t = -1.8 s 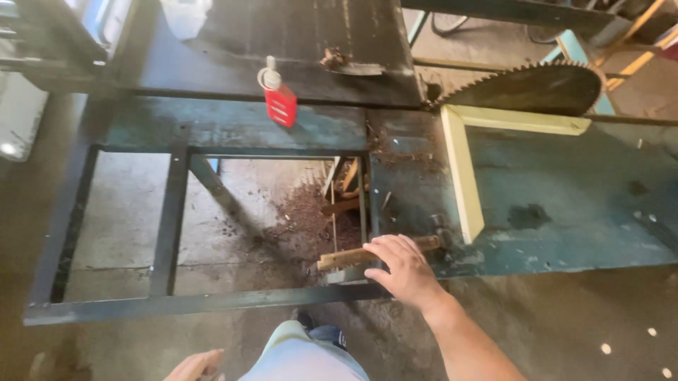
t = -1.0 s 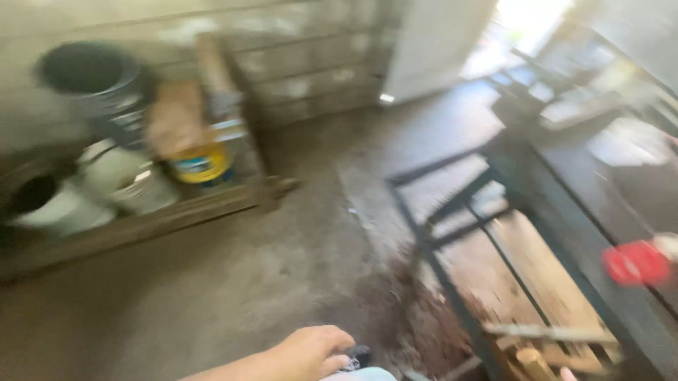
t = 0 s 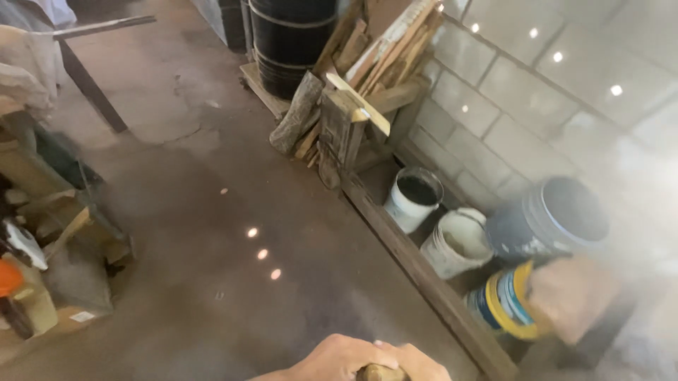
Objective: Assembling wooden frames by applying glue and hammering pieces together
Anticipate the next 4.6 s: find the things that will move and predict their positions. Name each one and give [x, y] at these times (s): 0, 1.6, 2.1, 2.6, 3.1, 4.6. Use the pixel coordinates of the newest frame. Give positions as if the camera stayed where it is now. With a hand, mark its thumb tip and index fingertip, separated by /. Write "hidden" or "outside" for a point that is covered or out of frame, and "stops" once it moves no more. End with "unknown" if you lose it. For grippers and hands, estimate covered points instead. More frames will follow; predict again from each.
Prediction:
ball-peen hammer with wooden handle: [381, 374] hidden hidden [334, 187] [349, 153] [387, 81]
pale mitered wooden frame piece: [358, 103] [358, 103] [358, 103] [358, 96] [362, 94] [337, 69]
left hand: [389, 378]/[370, 379] [330, 97]/[332, 97] [358, 73]/[368, 70] [357, 73]/[367, 78] [350, 66]/[367, 69] [327, 10]/[338, 28]

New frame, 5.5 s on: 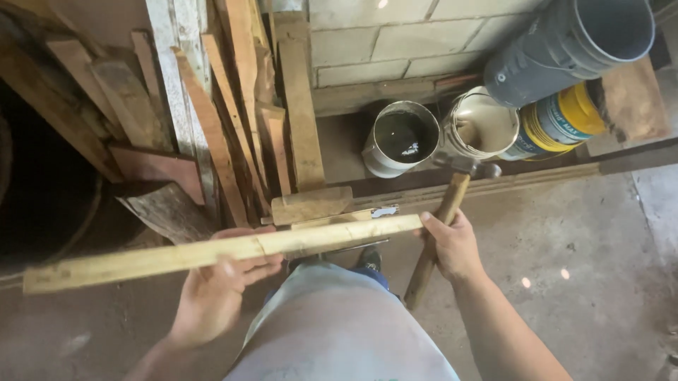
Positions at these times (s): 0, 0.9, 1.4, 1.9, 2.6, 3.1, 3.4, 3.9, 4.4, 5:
ball-peen hammer with wooden handle: [443, 220] [427, 211] [423, 210] [421, 210] [419, 210] [418, 211] [417, 210] [420, 208] [418, 205] [416, 198]
pale mitered wooden frame piece: [238, 249] [245, 248] [254, 245] [257, 242] [255, 237] [253, 236] [254, 236] [252, 243] [262, 267] [292, 278]
left hand: [230, 263]/[254, 261] [266, 243]/[271, 231] [276, 241]/[281, 229] [277, 236]/[280, 226] [289, 227]/[284, 219] [292, 228]/[286, 218] [291, 231]/[284, 219] [287, 233]/[288, 223] [292, 242]/[285, 220] [293, 250]/[282, 219]
right hand: [423, 214]/[432, 216] [411, 208]/[415, 209] [405, 209]/[414, 210] [403, 208]/[410, 206] [401, 209]/[409, 206] [402, 208]/[409, 206] [403, 209]/[410, 206] [406, 209]/[412, 202] [404, 205]/[407, 199] [403, 204]/[404, 198]

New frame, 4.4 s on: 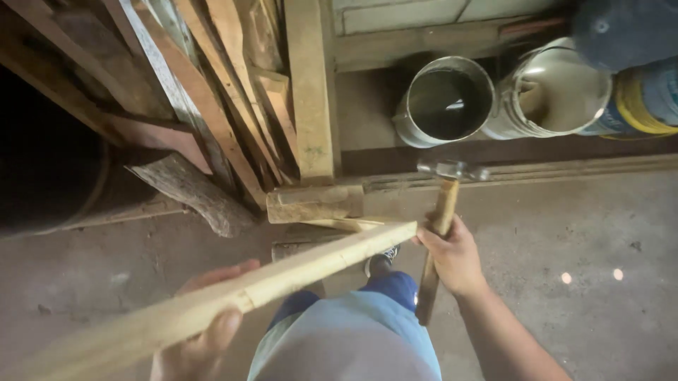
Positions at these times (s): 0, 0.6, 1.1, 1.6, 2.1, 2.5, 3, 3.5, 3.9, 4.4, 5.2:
ball-peen hammer with wooden handle: [439, 231] [438, 218] [438, 222] [441, 231] [487, 270] [475, 308] [469, 313] [467, 308] [471, 306] [463, 298] [469, 305]
pale mitered wooden frame piece: [233, 297] [265, 294] [253, 287] [240, 284] [235, 286] [237, 290] [236, 293] stops
left hand: [241, 316]/[242, 274] [249, 313]/[244, 264] [247, 308]/[243, 265] [241, 302]/[242, 269] [236, 301]/[237, 266] [238, 302]/[240, 273] [239, 305]/[242, 278] [238, 309]/[242, 279] stops
right hand: [420, 229]/[426, 219] [420, 225]/[423, 214] [419, 225]/[424, 216] [423, 229]/[430, 221] [470, 273]/[477, 278] [458, 311]/[460, 306] [454, 318]/[456, 312] [447, 310]/[459, 321] [455, 311]/[465, 319] [447, 300]/[461, 310] [453, 306]/[461, 315]

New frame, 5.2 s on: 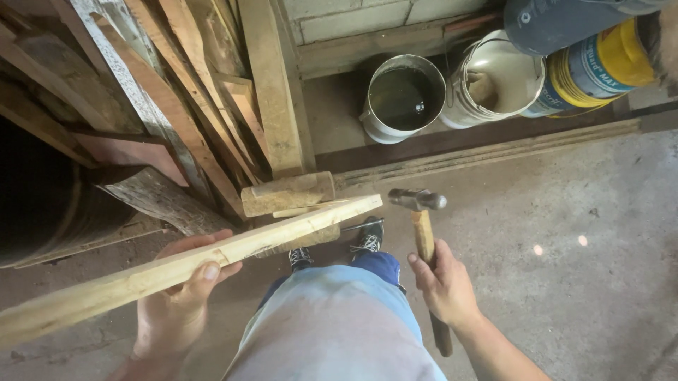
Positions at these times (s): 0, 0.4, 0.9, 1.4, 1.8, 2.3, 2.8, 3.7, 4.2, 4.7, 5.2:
ball-peen hammer with wooden handle: [427, 254] [417, 258] [424, 255] [418, 257] [448, 248] [424, 263] [422, 259] [416, 261] [417, 259] [415, 265] [433, 250]
right hand: [413, 257]/[422, 265] [403, 259]/[414, 267] [412, 256]/[422, 266] [405, 261]/[416, 268] [430, 261]/[439, 265] [413, 265]/[424, 275] [410, 264]/[422, 272] [406, 263]/[415, 266] [406, 262]/[420, 267] [406, 266]/[416, 272] [418, 265]/[432, 271]

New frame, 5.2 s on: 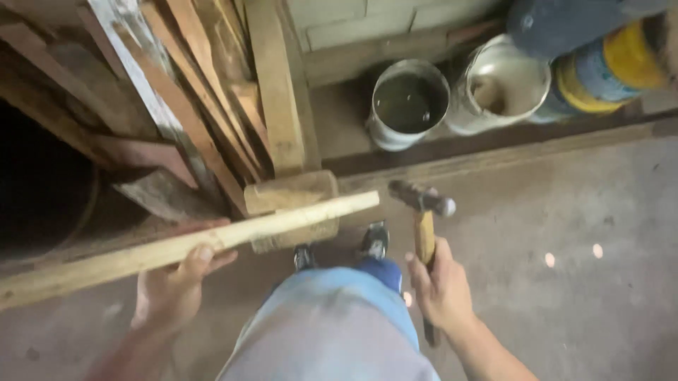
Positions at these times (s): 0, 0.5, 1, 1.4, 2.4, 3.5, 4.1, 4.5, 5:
ball-peen hammer with wooden handle: [426, 250] [406, 261] [421, 261] [423, 262] [429, 260] [418, 253] [447, 287] [420, 257] [411, 254]
pale mitered wooden frame piece: [208, 241] [211, 245] [210, 247] [212, 248] [211, 249] [210, 245] [216, 254] [212, 249] [214, 243]
right hand: [411, 264]/[425, 271] [398, 266]/[412, 270] [408, 267]/[416, 271] [410, 264]/[418, 271] [416, 258]/[423, 267] [405, 257]/[417, 267] [437, 272]/[441, 288] [409, 261]/[417, 263] [407, 260]/[421, 266]

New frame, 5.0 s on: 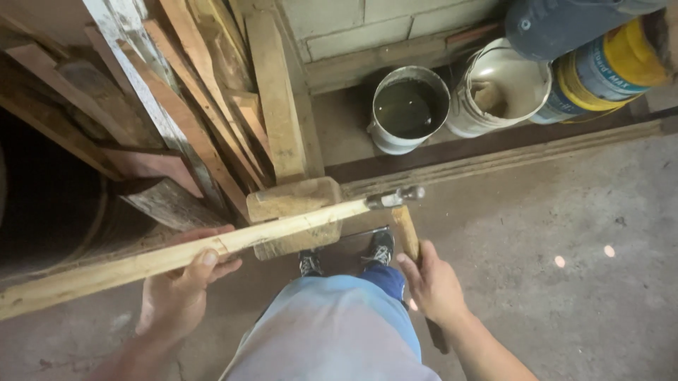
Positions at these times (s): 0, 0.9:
ball-peen hammer with wooden handle: [411, 253] [432, 249]
right hand: [406, 259]/[421, 265] [420, 254]/[428, 259]

